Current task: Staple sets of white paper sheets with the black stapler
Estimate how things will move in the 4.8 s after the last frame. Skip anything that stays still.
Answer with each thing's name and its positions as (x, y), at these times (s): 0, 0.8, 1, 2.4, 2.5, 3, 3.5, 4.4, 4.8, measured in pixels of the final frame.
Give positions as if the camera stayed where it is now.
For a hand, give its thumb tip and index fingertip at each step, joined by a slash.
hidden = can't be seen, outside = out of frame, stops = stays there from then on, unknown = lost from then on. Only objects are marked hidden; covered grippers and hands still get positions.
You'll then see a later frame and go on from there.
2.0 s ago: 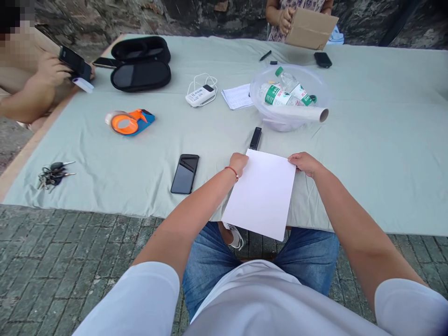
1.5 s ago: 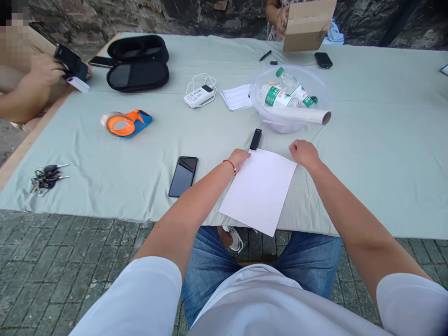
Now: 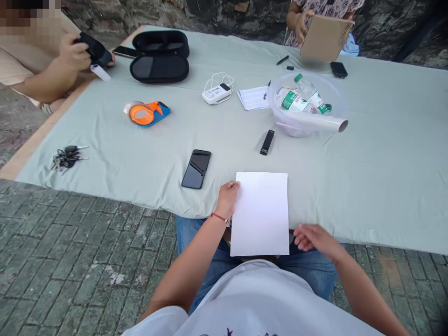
stack of white paper sheets: (260, 213) (271, 217) (276, 214) (281, 217) (281, 218) (290, 215) (285, 214) (277, 214) (275, 218)
left hand: (241, 184)/(237, 190) (251, 196)/(252, 199) unknown
right hand: (299, 220)/(296, 230) (292, 232)/(285, 229) (299, 232)/(292, 229) (307, 232)/(301, 231) (308, 232)/(303, 231) (317, 233)/(314, 229) (310, 230)/(305, 227) (302, 227)/(301, 233) (309, 232)/(304, 238)

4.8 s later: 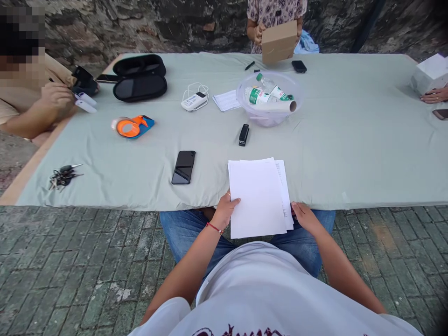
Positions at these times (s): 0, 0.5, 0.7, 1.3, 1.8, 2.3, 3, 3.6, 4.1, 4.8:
stack of white paper sheets: (259, 197) (258, 199) (256, 181) (257, 160) (256, 160) (258, 183) (262, 193) (258, 183) (265, 139) (261, 157)
left hand: (244, 198)/(242, 191) (248, 199)/(243, 193) (245, 191)/(241, 182) (240, 164)/(239, 151) (236, 147)/(240, 147) (247, 184)/(249, 181) (255, 184)/(257, 185) (245, 156)/(245, 159) (237, 127)/(241, 124) (236, 136)/(245, 141)
right hand: (290, 203)/(289, 211) (278, 204)/(273, 206) (276, 198)/(272, 193) (272, 169)/(267, 155) (275, 154)/(267, 148) (270, 170)/(268, 172) (257, 149)/(254, 153) (265, 154)/(265, 155) (285, 146)/(280, 137) (275, 154)/(271, 144)

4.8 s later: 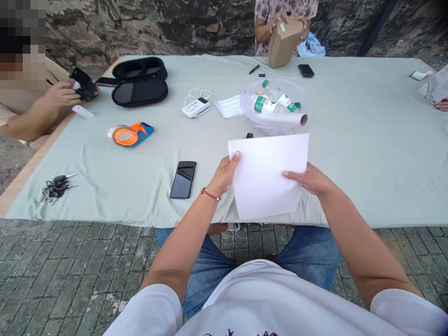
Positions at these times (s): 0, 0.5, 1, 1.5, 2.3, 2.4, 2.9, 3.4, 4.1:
stack of white paper sheets: (268, 175) (265, 190) (263, 191) (265, 197) (263, 197) (263, 197) (266, 194) (265, 193) (266, 188)
left hand: (241, 154)/(250, 156) (241, 162)/(247, 165) (237, 163)/(235, 156) (237, 162)/(236, 162) (241, 164)/(242, 162) (241, 164)/(242, 163) (240, 167)/(243, 168) stops
right hand: (284, 174)/(278, 160) (278, 177)/(274, 174) (280, 192)/(276, 192) (280, 193)/(276, 193) (280, 191)/(275, 192) (280, 191)/(275, 192) (285, 193)/(279, 191) (285, 180)/(280, 179) (281, 174)/(283, 177)

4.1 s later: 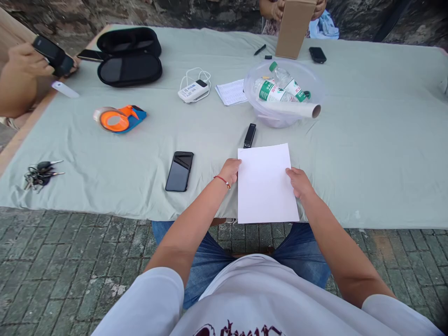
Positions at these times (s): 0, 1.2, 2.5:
left hand: (244, 162)/(246, 161) (249, 150)/(246, 153) (249, 155)/(245, 162)
right hand: (284, 170)/(285, 173) (290, 173)/(291, 179) (292, 156)/(290, 160)

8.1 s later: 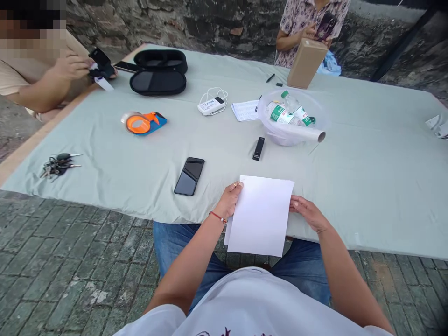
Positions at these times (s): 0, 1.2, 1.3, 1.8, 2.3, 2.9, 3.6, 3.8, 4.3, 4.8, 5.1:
stack of white paper sheets: (260, 215) (263, 213) (267, 213) (272, 213) (270, 217) (270, 216) (270, 217) (270, 217) (281, 217) (275, 218) (271, 218)
left hand: (245, 183)/(244, 188) (246, 216)/(243, 213) (246, 214)/(242, 211) (240, 210)/(242, 212) (251, 219)/(244, 216) (248, 215)/(246, 214) (245, 215)/(244, 212) (245, 215)/(243, 212) (246, 215)/(241, 209) (245, 214)/(243, 213) (247, 215)/(241, 209)
right hand: (295, 199)/(289, 195) (284, 219)/(284, 218) (287, 221)/(287, 220) (295, 222)/(291, 219) (292, 221)/(289, 218) (292, 220)/(290, 217) (296, 217)/(297, 219) (300, 216)/(299, 218) (316, 215)/(316, 217) (303, 231)/(305, 243) (292, 243)/(288, 238)

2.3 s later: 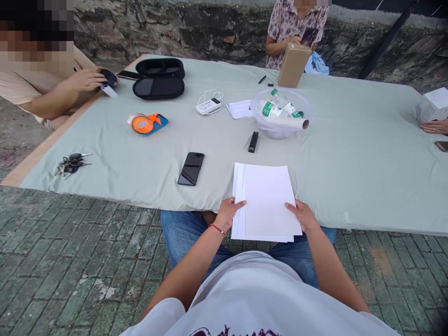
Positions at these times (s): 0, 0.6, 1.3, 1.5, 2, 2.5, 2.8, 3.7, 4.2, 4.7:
stack of white paper sheets: (265, 202) (265, 200) (266, 201) (265, 201) (275, 201) (270, 203) (266, 202) (273, 198) (266, 202) (274, 199)
printed white sheet with stamps: hidden hidden (237, 196) (237, 197) (238, 195) (236, 192) (235, 190) (239, 192) (234, 193) (206, 186)
left hand: (247, 202)/(242, 202) (245, 199)/(244, 200) (242, 198)/(242, 198) (243, 199)/(241, 199) (243, 199)/(239, 196) (242, 198)/(241, 199) (244, 199)/(239, 196) (242, 200)/(239, 199) (239, 198)/(228, 187) (193, 194)/(180, 188)
right hand: (286, 204)/(284, 202) (285, 203)/(284, 201) (289, 201)/(290, 203) (293, 200)/(293, 202) (307, 197)/(308, 201) (297, 213)/(299, 224) (287, 224)/(284, 221) (292, 220)/(290, 215) (286, 223)/(283, 219) (291, 222)/(289, 218)

